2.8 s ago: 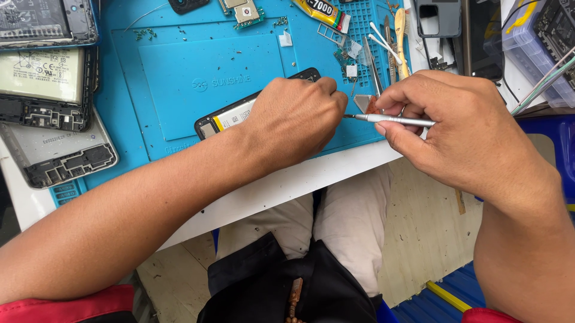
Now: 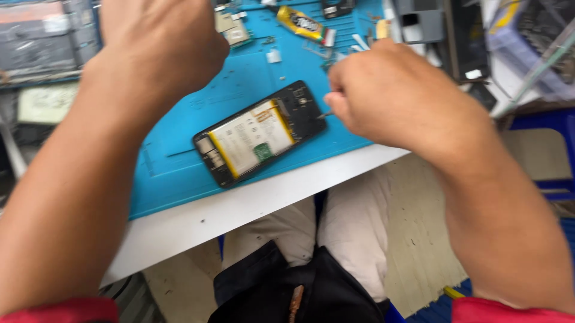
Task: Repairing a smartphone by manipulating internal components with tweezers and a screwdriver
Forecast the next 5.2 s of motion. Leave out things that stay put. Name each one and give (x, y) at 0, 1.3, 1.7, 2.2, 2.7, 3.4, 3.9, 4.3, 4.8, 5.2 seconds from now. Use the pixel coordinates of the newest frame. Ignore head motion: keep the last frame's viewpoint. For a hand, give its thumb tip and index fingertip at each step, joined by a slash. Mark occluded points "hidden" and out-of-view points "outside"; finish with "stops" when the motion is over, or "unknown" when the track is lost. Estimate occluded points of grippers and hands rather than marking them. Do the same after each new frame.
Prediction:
silver precision screwdriver with red cap: (331, 114) hidden (332, 111) (354, 100) (352, 103) (353, 84) (361, 94) (372, 99) (377, 106) (379, 107)
opened black smartphone with yellow-edged battery: (260, 134) (293, 122) (297, 122) (306, 119) (307, 121) (307, 122) (313, 125) (319, 123) (318, 122) (224, 125)
right hand: (335, 102)/(353, 106) (321, 110)/(351, 95) (339, 113)/(335, 97) (338, 113)/(334, 95) (345, 108)/(332, 86) (324, 95)/(353, 58) (337, 97)/(401, 61) (348, 105)/(414, 75) (357, 113)/(427, 88) (362, 112)/(436, 90)

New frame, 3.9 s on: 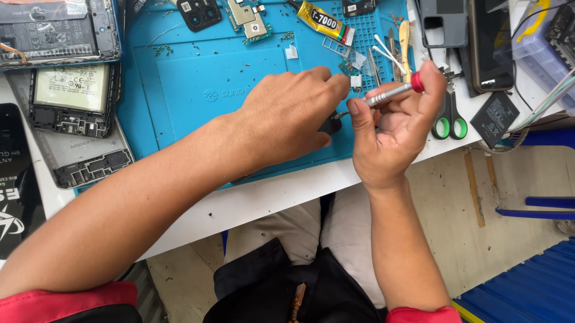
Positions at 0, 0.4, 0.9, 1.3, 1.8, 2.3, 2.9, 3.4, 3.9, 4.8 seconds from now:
silver precision screwdriver with red cap: (383, 97) (394, 103) (398, 111) (400, 112) (389, 101) (377, 93) (376, 89) (377, 94) stops
opened black smartphone with yellow-edged battery: (329, 126) (335, 124) (334, 123) (239, 121) (279, 130) stops
left hand: (319, 135)/(328, 98) (327, 117)/(314, 120) (325, 118)/(315, 119) (329, 114)/(317, 117) (243, 50)/(250, 59) (201, 46)/(218, 61) (190, 33)/(206, 43) (193, 38)/(217, 37) (176, 21)/(190, 29) (184, 42)/(207, 48)
right hand: (357, 98)/(429, 66) (367, 108)/(441, 82) (376, 117)/(454, 95) (382, 116)/(463, 98) (377, 105)/(438, 91) (366, 98)/(415, 71) (356, 90)/(410, 66) (359, 94)/(416, 73) stops

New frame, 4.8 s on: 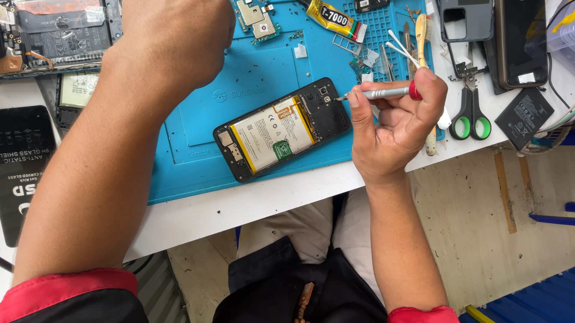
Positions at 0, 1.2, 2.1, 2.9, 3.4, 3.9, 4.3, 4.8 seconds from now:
silver precision screwdriver with red cap: (379, 93) (380, 78) (379, 79) (386, 91) (385, 90) (384, 92) (386, 91) (391, 94)
left hand: (191, 44)/(214, 49) (304, 116)/(278, 101) (304, 115)/(279, 99) (305, 115)/(280, 100) (306, 116)/(280, 101) (306, 116)/(280, 101) (307, 117)/(279, 101) (305, 114)/(283, 93)
right hand: (359, 92)/(420, 71) (363, 78)/(416, 45) (370, 85)/(419, 48) (374, 96)/(442, 65) (369, 92)/(441, 64) (368, 94)/(436, 67) (371, 95)/(441, 67) (374, 99)/(454, 72)

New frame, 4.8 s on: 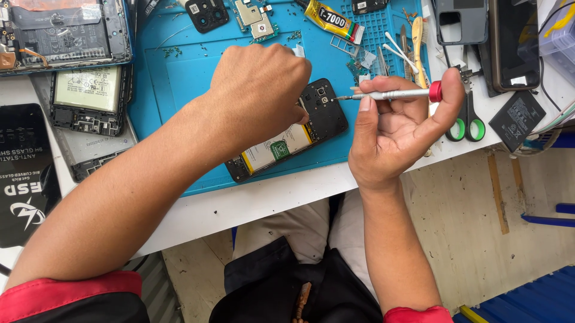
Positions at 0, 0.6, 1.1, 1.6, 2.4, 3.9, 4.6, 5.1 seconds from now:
silver precision screwdriver with red cap: (390, 94) (391, 97) (380, 96) (375, 97) (375, 96) (368, 87) (363, 92) (368, 95)
opened black smartphone with yellow-edged battery: (282, 131) (285, 142) (279, 131) stops
left hand: (304, 114)/(282, 93) (316, 100)/(312, 98) (281, 66)/(291, 70) unknown
right hand: (373, 100)/(452, 74) (373, 102)/(451, 80) (366, 102)/(434, 73) (362, 102)/(428, 73) (352, 103)/(427, 72) (350, 93)/(404, 57) (339, 94)/(394, 65) (352, 99)/(414, 69)

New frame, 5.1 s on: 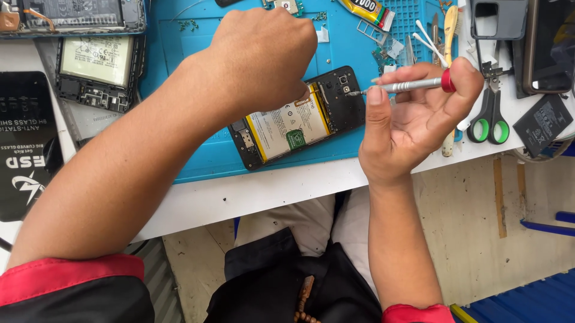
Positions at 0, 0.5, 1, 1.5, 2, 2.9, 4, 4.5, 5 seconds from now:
silver precision screwdriver with red cap: (402, 86) (409, 84) (409, 86) (407, 85) (404, 87) (407, 87) (409, 86) (410, 88) (423, 92)
opened black smartphone with yellow-edged battery: (296, 118) (297, 118) (297, 117) (297, 117) (297, 118) (298, 117) (297, 118) (299, 120) (301, 131)
right hand: (382, 89)/(459, 60) (386, 83)/(461, 56) (395, 85)/(479, 64) (394, 81)/(479, 67) (384, 81)/(474, 65) (382, 97)/(462, 66) (385, 93)/(475, 65) (394, 93)/(478, 69) (403, 98)/(494, 82)

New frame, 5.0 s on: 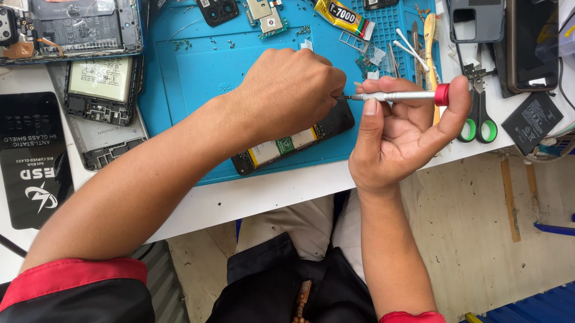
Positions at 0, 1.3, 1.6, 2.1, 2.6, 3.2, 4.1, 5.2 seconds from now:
silver precision screwdriver with red cap: (396, 96) (374, 60) (377, 64) (375, 66) (375, 66) (379, 63) stops
opened black smartphone with yellow-edged battery: (289, 136) (282, 126) (282, 126) (282, 126) (282, 126) (285, 126) (283, 126) (286, 122)
right hand: (379, 102)/(458, 84) (360, 64)/(418, 27) (357, 64)/(418, 31) (359, 65)/(416, 33) (359, 66)/(416, 34) (362, 63)/(424, 28) (368, 60)/(431, 23) (366, 67)/(426, 34)

